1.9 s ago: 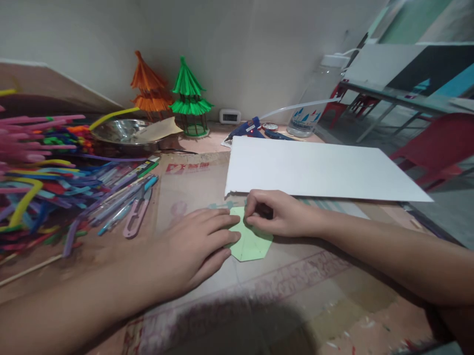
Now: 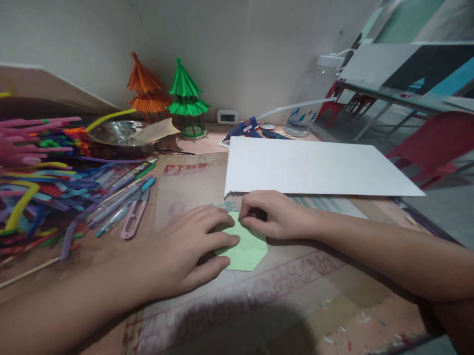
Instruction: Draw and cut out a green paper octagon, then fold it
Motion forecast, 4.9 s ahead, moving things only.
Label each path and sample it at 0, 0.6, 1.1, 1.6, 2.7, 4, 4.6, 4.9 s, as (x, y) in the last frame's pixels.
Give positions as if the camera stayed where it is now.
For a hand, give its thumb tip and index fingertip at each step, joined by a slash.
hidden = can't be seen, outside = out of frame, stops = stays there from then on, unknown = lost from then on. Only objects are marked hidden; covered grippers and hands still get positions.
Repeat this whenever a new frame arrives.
right hand: (245, 221)/(245, 224) (243, 221)/(244, 223) (245, 215)/(247, 218) (245, 215)/(249, 214) (242, 231)/(243, 230) (247, 233)/(243, 235) (254, 235)/(252, 238) (243, 213)/(237, 208)

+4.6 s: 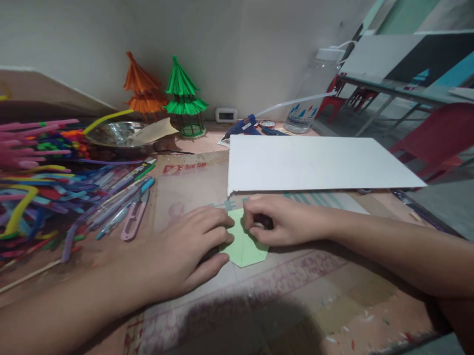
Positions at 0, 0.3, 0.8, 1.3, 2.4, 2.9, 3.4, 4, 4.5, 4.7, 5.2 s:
light green paper octagon: (244, 237) (245, 237) (234, 247) (239, 234) (239, 234) (239, 233) (239, 233) (241, 236) (242, 244) stops
small metal blade: hidden (244, 207) (245, 198) hidden hidden hidden hidden hidden (248, 193) (247, 198) hidden
left hand: (224, 250)/(230, 249) (225, 252)/(234, 243) (225, 284)/(243, 251) (223, 248)/(229, 242) (226, 251)/(230, 246) (224, 252)/(231, 245) (227, 250)/(227, 225) (229, 254)/(236, 240) (228, 262)/(234, 241) (229, 263)/(231, 245) (231, 271)/(231, 252)
right hand: (254, 234)/(253, 237) (243, 212)/(236, 207) (246, 198)/(237, 197) (246, 194)/(237, 194) (239, 208)/(235, 214) (243, 196)/(236, 196) (247, 196)/(238, 193) (238, 209)/(232, 207) (248, 195)/(245, 192) (247, 199)/(243, 196) (240, 233)/(238, 232)

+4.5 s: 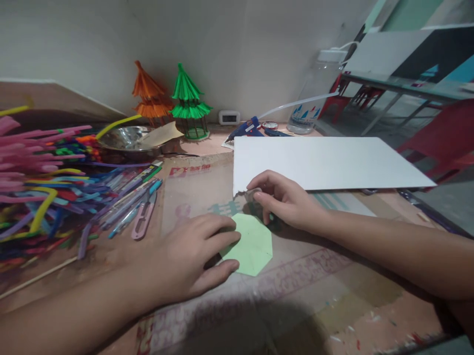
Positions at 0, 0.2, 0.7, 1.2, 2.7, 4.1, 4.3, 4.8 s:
light green paper octagon: (246, 244) (244, 244) (244, 244) (243, 245) (245, 241) (245, 235) stops
left hand: (233, 260)/(239, 240) (235, 262)/(236, 245) (236, 270)/(236, 251) (237, 268)/(233, 253) (233, 259)/(236, 251) (233, 261)/(240, 242) (233, 254)/(239, 223) (235, 278)/(256, 257)
right hand: (252, 195)/(248, 193) (251, 200)/(247, 197) (245, 233)/(242, 232) (242, 233)/(242, 237) (251, 210)/(243, 218) (258, 195)/(249, 197) (261, 200)/(252, 202) (258, 195)/(250, 196)

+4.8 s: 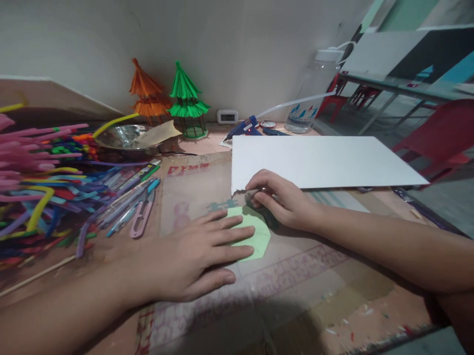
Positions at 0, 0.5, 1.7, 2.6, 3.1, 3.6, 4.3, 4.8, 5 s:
light green paper octagon: (244, 233) (239, 222) stops
left hand: (233, 275)/(254, 255) (225, 235)/(234, 233) (224, 231)/(229, 232) (225, 229)/(230, 231) (224, 231)/(229, 233) (225, 230)/(229, 232) (231, 241)/(228, 209) (233, 250)/(234, 224) (230, 244)/(229, 226)
right hand: (256, 194)/(248, 194) (249, 198)/(242, 200) (246, 208)/(236, 217) (249, 201)/(242, 204) (252, 201)/(242, 209) (251, 199)/(246, 206) (250, 195)/(243, 196) (249, 192)/(243, 192) (249, 191)/(243, 191)

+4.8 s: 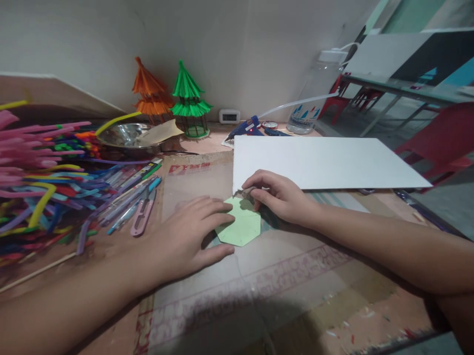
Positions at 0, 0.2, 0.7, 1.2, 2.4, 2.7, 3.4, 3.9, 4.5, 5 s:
left hand: (234, 249)/(235, 224) (230, 244)/(230, 226) (226, 236)/(234, 236) (228, 237)/(234, 217) (229, 236)/(236, 221) stops
right hand: (250, 192)/(244, 191) (250, 191)/(244, 190) (248, 193)/(243, 193) (246, 207)/(239, 209) (261, 214)/(244, 222) (254, 217)/(233, 223) (256, 213)/(238, 219) (261, 212)/(244, 220) (274, 211)/(258, 217) (274, 205)/(259, 212)

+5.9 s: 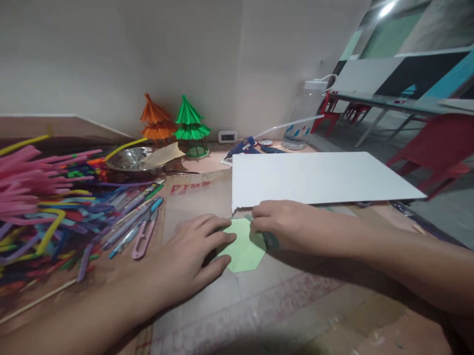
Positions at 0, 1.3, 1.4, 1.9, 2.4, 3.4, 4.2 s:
right hand: (269, 230)/(257, 238) (254, 229)/(253, 236) (255, 225)/(252, 233) (252, 212)/(259, 214) (255, 216)/(264, 217) (247, 216)/(249, 213) (255, 236)/(252, 239)

